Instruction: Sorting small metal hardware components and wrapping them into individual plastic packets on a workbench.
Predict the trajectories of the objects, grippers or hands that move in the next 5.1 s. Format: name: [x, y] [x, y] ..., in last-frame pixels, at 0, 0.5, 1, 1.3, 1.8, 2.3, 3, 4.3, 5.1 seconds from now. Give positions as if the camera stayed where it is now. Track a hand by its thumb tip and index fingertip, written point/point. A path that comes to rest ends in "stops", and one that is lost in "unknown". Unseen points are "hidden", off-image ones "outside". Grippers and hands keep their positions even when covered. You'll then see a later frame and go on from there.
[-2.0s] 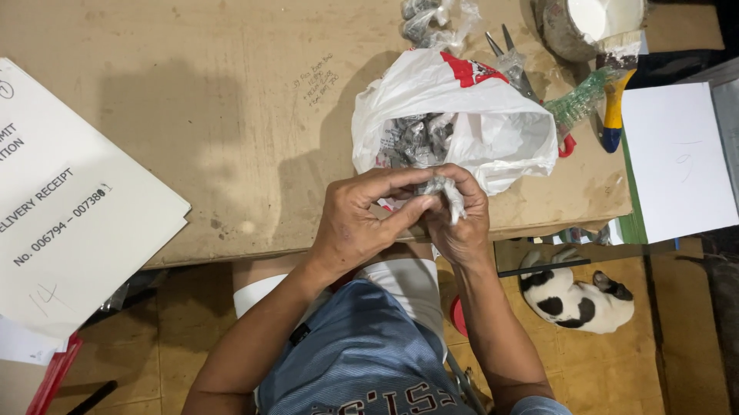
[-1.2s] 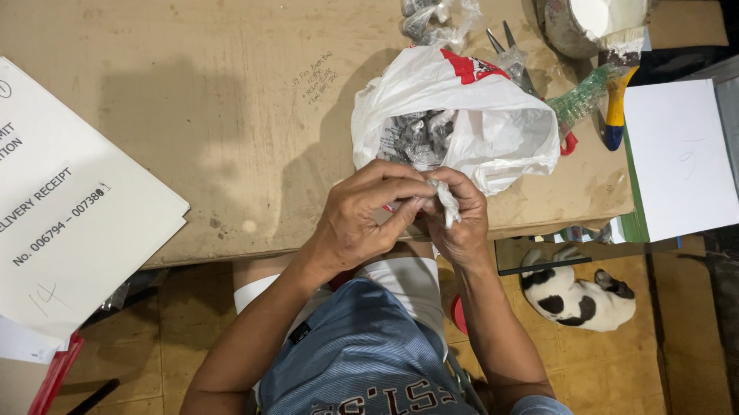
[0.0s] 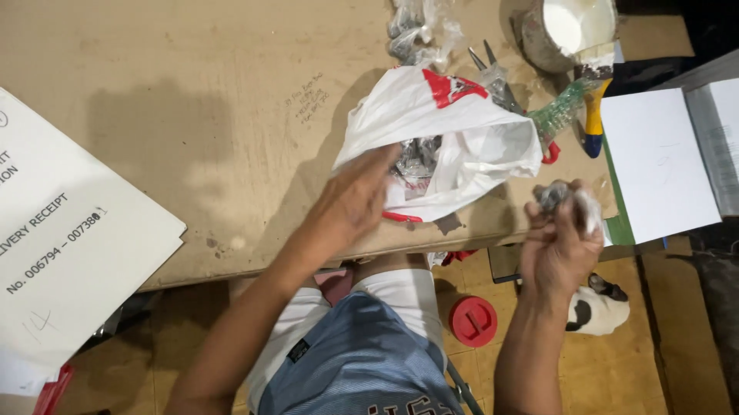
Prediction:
white plastic shopping bag with red logo: [439, 138] [448, 131] [484, 142] [484, 142] [441, 139] [455, 146] [447, 139] [405, 150] [440, 142]
small clear packet of metal parts: hidden hidden [452, 104] [503, 151] hidden hidden hidden hidden hidden
clear packet with long plastic tail: hidden hidden hidden hidden hidden [522, 151] [554, 175] stops
bunch of tied plastic packets: hidden hidden hidden hidden hidden hidden hidden [418, 117] [458, 106]
left hand: [384, 185]/[405, 148] [445, 128]/[448, 101] [489, 102]/[464, 107] [516, 145]/[513, 136] [413, 174]/[436, 158] [469, 134]/[485, 83] [395, 105]/[419, 50] [356, 110]/[362, 78] [402, 133]/[384, 68]
right hand: [552, 199]/[569, 185] [530, 166]/[548, 141] [536, 176]/[550, 155] [502, 158]/[489, 148] [538, 167]/[565, 132] [504, 166]/[494, 165] [409, 140]/[409, 118] [401, 122]/[405, 88] [533, 79]/[530, 64]

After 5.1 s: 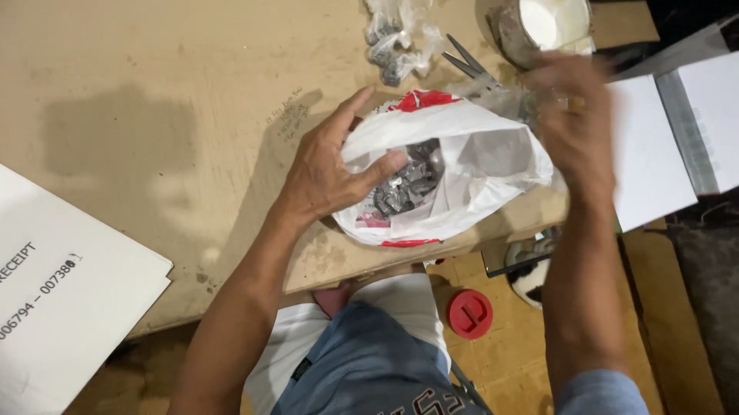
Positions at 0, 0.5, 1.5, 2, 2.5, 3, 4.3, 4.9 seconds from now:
white plastic shopping bag with red logo: [439, 167] [419, 174] [412, 149] [303, 120] [291, 126] [278, 178] [323, 168] [323, 168]
bunch of tied plastic packets: [453, 122] [476, 115] stops
handful of gray metal parts: hidden hidden hidden [491, 142] [468, 165] stops
small gray metal component: hidden hidden hidden hidden hidden hidden [411, 243] [404, 264]
left hand: [399, 159]/[373, 89] [395, 160]/[383, 106] [349, 122]/[353, 111] [224, 62]/[235, 60] [286, 202]/[194, 139] [344, 232]/[331, 205] [397, 258]/[410, 247] [395, 273]/[404, 257]
right hand: [524, 91]/[519, 76] [370, 210]/[385, 167] [476, 120]/[439, 117] [470, 131]/[486, 129] [350, 211]/[355, 177] [379, 211]/[383, 210] [406, 253]/[417, 231] [399, 269]/[416, 247]

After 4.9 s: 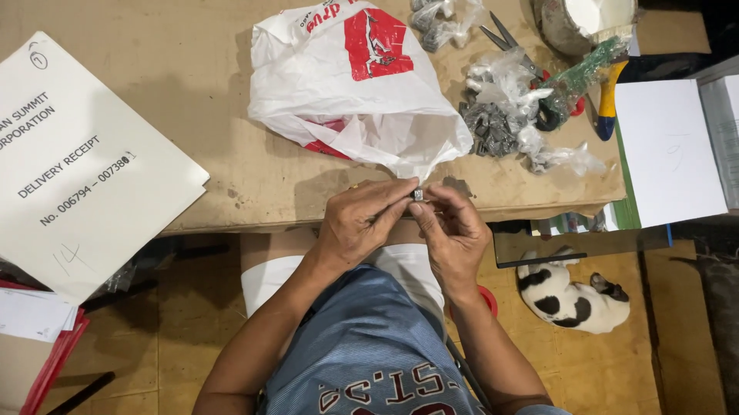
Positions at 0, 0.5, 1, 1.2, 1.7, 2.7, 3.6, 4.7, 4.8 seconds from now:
white plastic shopping bag with red logo: [356, 88] [356, 88] [356, 88] [356, 88] [366, 65] outside outside hidden hidden
small gray metal component: [418, 195] [404, 199] [397, 201] [397, 202] [305, 181] [294, 156] hidden [436, 119] [432, 123]
left hand: [408, 198]/[418, 180] [401, 203]/[400, 185] [401, 204]/[391, 194] [396, 202]/[388, 189] [312, 180]/[309, 170] [293, 162]/[289, 160] [279, 168]/[279, 175] [454, 156]/[459, 143] [464, 161]/[469, 148]
right hand: [412, 204]/[431, 185] [409, 206]/[414, 191] [395, 211]/[401, 192] [395, 209]/[401, 190] [425, 59]/[432, 30] [480, 164]/[473, 152] [514, 220]/[513, 200] [480, 175]/[477, 155] [481, 182]/[479, 165]

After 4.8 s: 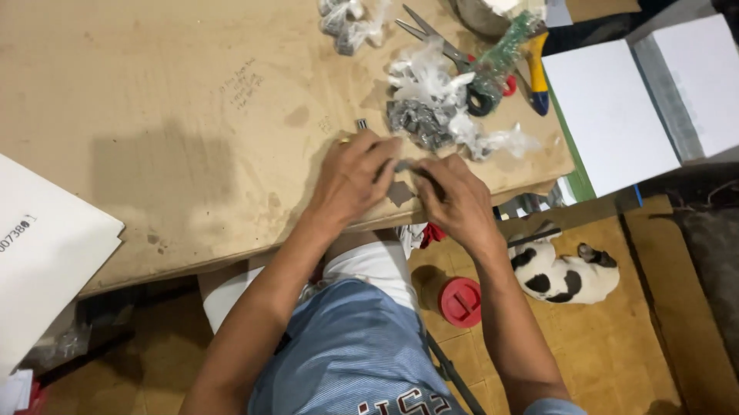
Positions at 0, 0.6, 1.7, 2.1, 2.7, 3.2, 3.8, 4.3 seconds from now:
small gray metal component: [403, 165] [418, 176] [376, 221] [355, 202] [338, 192] stops
small gray metal component: hidden [426, 159] [429, 176] [430, 182] [401, 223] [384, 232] [381, 231] [389, 196]
left hand: [395, 165]/[398, 152] [400, 182]/[405, 176] [377, 226]/[380, 209] [352, 210]/[356, 197] [345, 206]/[341, 187] [380, 237]/[386, 226] [373, 236]/[374, 228] [344, 211]/[343, 197]
right hand: [416, 185]/[413, 167] [446, 165]/[439, 152] [423, 170]/[421, 161] [443, 184]/[429, 173] [389, 230]/[402, 211] [375, 242]/[389, 218] [376, 235]/[380, 219] [394, 207]/[395, 191]

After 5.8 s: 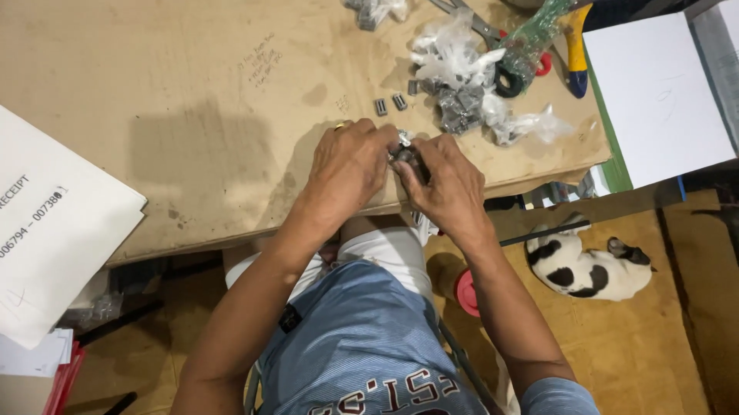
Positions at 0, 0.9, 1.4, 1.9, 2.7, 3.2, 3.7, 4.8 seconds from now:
left hand: [380, 153]/[390, 152] [366, 177]/[369, 144] [372, 179]/[382, 161] [401, 183]/[409, 142] [414, 88]/[423, 71] [402, 87]/[410, 70] [410, 117]/[415, 112] [394, 158]/[387, 136]
right hand: [402, 165]/[411, 148] [429, 163]/[429, 153] [411, 177]/[406, 159] [406, 185]/[414, 165] [458, 134]/[462, 122] [398, 159]/[415, 138] [423, 153]/[419, 138] [424, 147]/[420, 137]

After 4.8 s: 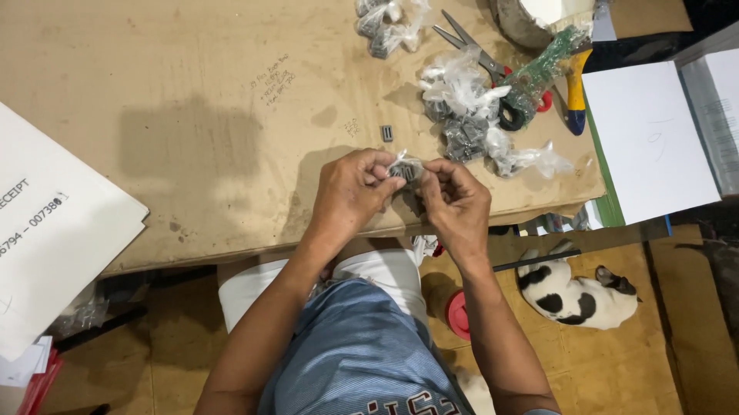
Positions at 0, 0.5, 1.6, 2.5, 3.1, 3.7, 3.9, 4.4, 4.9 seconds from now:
clear packet with long plastic tail: [531, 160] [531, 160] [531, 160] [531, 160] [531, 160] [531, 160] [531, 160] [526, 156] [602, 144]
small gray metal component: [387, 133] [387, 133] hidden [443, 181] hidden hidden hidden hidden hidden
open clear packet of metal components: [405, 171] [404, 172] [400, 179] [430, 150] [422, 152] [438, 164] [446, 173] [442, 182] [452, 176]
left hand: [400, 185]/[393, 163] [381, 174]/[381, 150] [391, 162]/[396, 134] [409, 145]/[410, 121] [413, 142]/[416, 126] [426, 153]/[434, 138] [439, 163]/[443, 143] [455, 195]/[454, 178] [451, 185]/[457, 181]
right hand: [429, 176]/[426, 166] [430, 177]/[429, 160] [421, 183]/[414, 177] [446, 188]/[461, 165] [437, 144]/[433, 136] [453, 178]/[444, 170] [455, 188]/[452, 178] [529, 172]/[545, 141] [636, 145]/[624, 142]

